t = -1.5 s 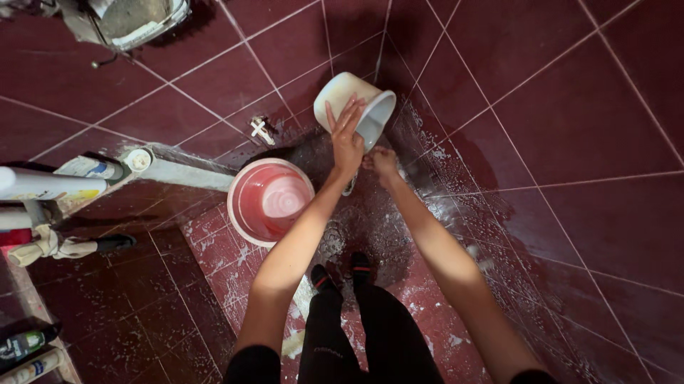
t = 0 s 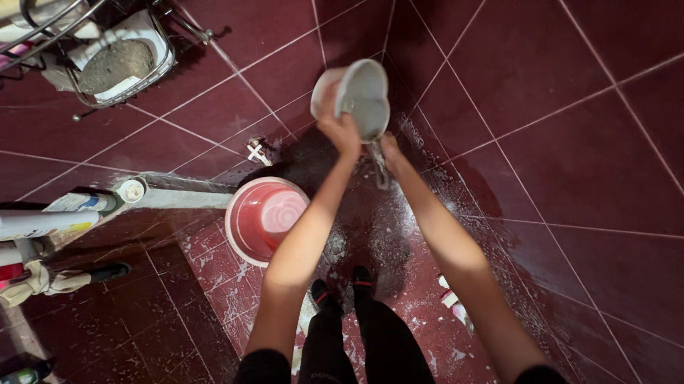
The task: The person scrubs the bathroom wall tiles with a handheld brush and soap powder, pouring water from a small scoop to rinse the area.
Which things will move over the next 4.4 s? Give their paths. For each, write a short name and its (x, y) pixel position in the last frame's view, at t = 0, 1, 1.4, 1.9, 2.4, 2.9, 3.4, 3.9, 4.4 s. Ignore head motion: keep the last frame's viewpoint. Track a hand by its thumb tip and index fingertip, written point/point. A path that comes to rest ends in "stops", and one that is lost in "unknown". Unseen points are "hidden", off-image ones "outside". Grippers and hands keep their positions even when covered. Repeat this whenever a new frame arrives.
white heart-shaped plastic water scoop: (354, 101) (390, 117) (431, 146) (358, 216) (286, 231) (288, 217) (277, 215) (394, 176) (408, 166)
left hand: (341, 115)/(336, 86) (370, 131)/(378, 127) (359, 144)/(363, 146) (291, 245)/(291, 241) (258, 292)/(258, 288) (248, 289)/(252, 285) (274, 257)/(285, 253) (373, 176)/(376, 174) (387, 161)/(390, 146)
right hand: (376, 126)/(369, 130) (412, 171)/(423, 164) (432, 183)/(428, 184) (374, 235)/(374, 233) (297, 247)/(301, 236) (288, 232)/(292, 229) (306, 236)/(309, 237) (402, 216)/(414, 213) (422, 211)/(415, 218)

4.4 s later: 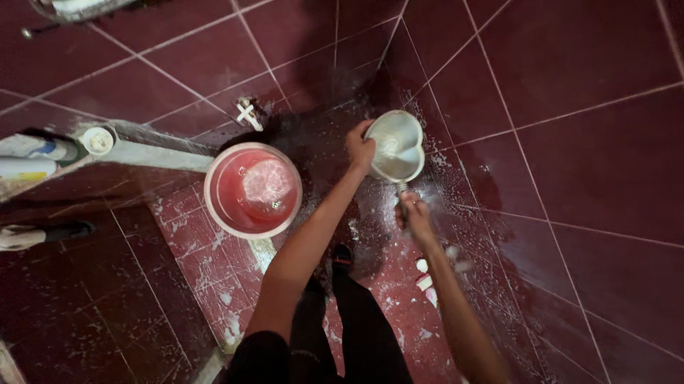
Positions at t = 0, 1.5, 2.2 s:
white heart-shaped plastic water scoop: (394, 147) (413, 199) (248, 212)
left hand: (372, 140)/(377, 123) (273, 276)/(278, 273) (200, 340)/(205, 330)
right hand: (405, 198)/(398, 204) (404, 209)/(404, 218) (260, 236)/(266, 239)

